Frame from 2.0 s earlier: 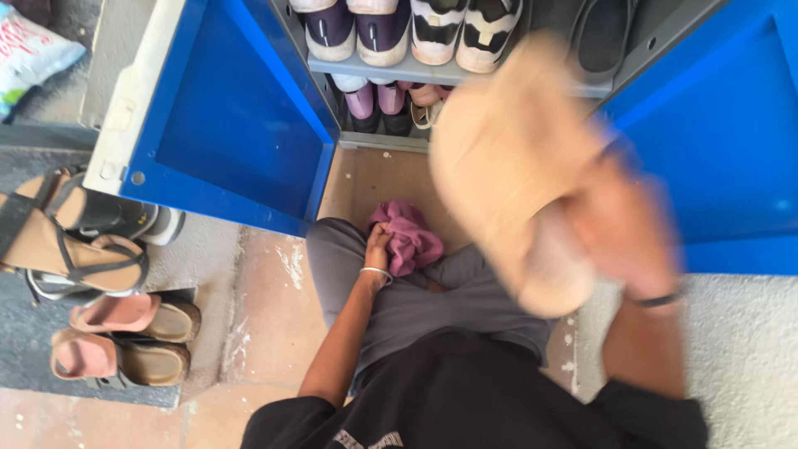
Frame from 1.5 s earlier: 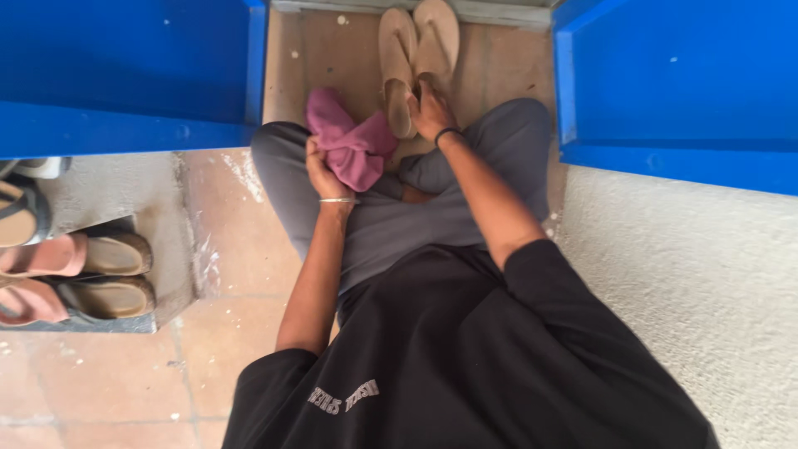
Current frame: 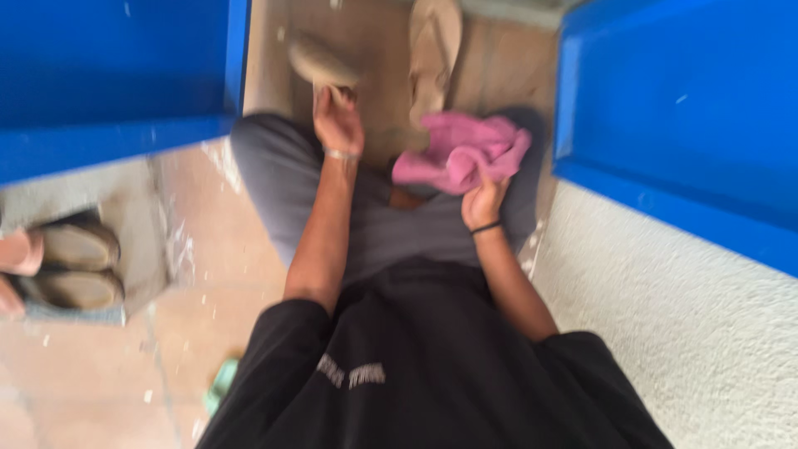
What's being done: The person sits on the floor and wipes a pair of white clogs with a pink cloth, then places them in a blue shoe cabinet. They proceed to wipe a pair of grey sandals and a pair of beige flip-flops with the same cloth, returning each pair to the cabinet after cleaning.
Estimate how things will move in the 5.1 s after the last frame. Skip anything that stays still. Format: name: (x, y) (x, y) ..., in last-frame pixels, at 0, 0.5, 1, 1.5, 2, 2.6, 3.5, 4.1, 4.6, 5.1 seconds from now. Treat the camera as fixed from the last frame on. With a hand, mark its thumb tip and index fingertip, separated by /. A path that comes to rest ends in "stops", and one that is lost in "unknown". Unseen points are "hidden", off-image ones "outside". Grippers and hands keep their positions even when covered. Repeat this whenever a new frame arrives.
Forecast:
pink cloth: (464, 152) (529, 140) (482, 142) (343, 145) (373, 143) (446, 62) (466, 83) (450, 210) (487, 122) (467, 138)
beige flip-flop: (324, 69) (399, 98) (402, 157) (412, 139) (369, 162) (399, 156) (417, 154) (428, 137) (400, 129) (399, 119)
left hand: (327, 95)/(330, 82) (359, 131)/(384, 105) (307, 213)/(410, 155) (360, 178)/(405, 132) (356, 183)/(396, 188) (366, 140)/(409, 156) (359, 185)/(458, 142) (369, 176)/(427, 150) (353, 136)/(397, 132) (351, 128)/(393, 125)
right hand: (479, 166)/(512, 143) (553, 202)/(525, 121) (465, 158)/(448, 129) (399, 223)/(401, 177) (398, 194)/(421, 176) (496, 95)/(492, 79) (458, 143)/(459, 130) (388, 279)/(404, 267) (494, 180)/(484, 156) (444, 178)/(439, 171)

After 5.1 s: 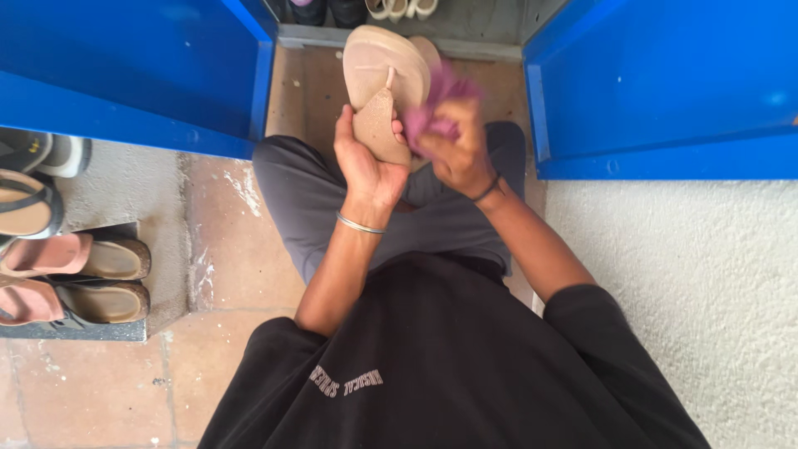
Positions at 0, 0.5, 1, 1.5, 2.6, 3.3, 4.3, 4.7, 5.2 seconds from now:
pink cloth: (440, 105) (346, 196) (420, 224) (449, 130) (426, 162) (425, 128) (433, 188) (440, 178) (455, 171)
beige flip-flop: (384, 95) (408, 67) (374, 105) (345, 117) (394, 123) (373, 109) (343, 110) (372, 78) (372, 78)
left hand: (347, 105)/(380, 99) (320, 104)/(385, 119) (300, 112)/(350, 80) (280, 113)/(345, 82) (343, 98)/(368, 70) (345, 107)/(382, 91) (292, 95)/(329, 81) (342, 70)/(329, 61) (426, 114)/(423, 114)
right hand: (425, 142)/(421, 136) (386, 182)/(412, 129) (439, 190)/(413, 140) (417, 181)/(403, 158) (426, 178)/(421, 160) (395, 190)/(389, 167) (456, 179)/(453, 175) (473, 166)/(468, 162) (495, 160)/(476, 149)

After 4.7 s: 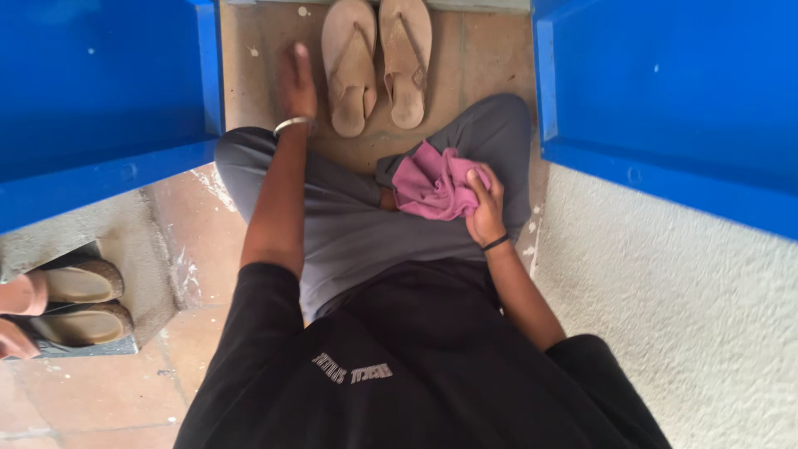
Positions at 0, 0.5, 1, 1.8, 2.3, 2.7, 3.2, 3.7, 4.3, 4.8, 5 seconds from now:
pink cloth: (436, 182) (453, 173) (465, 180) (428, 175) (463, 184) (443, 196) (368, 185) (502, 166) (381, 210) (442, 177) (417, 209)
beige flip-flop: (405, 59) (406, 43) (416, 52) (369, 235) (317, 214) (309, 230) (318, 188) (308, 185) (312, 239) (318, 216) (343, 266)
left hand: (312, 46)/(295, 32) (418, 97)/(414, 95) (403, 63)/(402, 68) (312, 179)/(345, 158) (311, 161)/(346, 131) (299, 171)/(336, 137) (352, 154)/(322, 122) (303, 123)/(268, 81) (352, 176)/(283, 97) (296, 162)/(300, 114) (333, 196)/(298, 116)
right hand: (474, 169)/(468, 161) (500, 161)/(477, 144) (513, 171)/(495, 146) (407, 170)/(399, 127) (489, 180)/(540, 171) (404, 210)/(419, 180) (383, 204)/(375, 177) (528, 143)/(536, 120) (380, 203)/(364, 168) (434, 174)/(438, 159) (410, 192)/(386, 160)

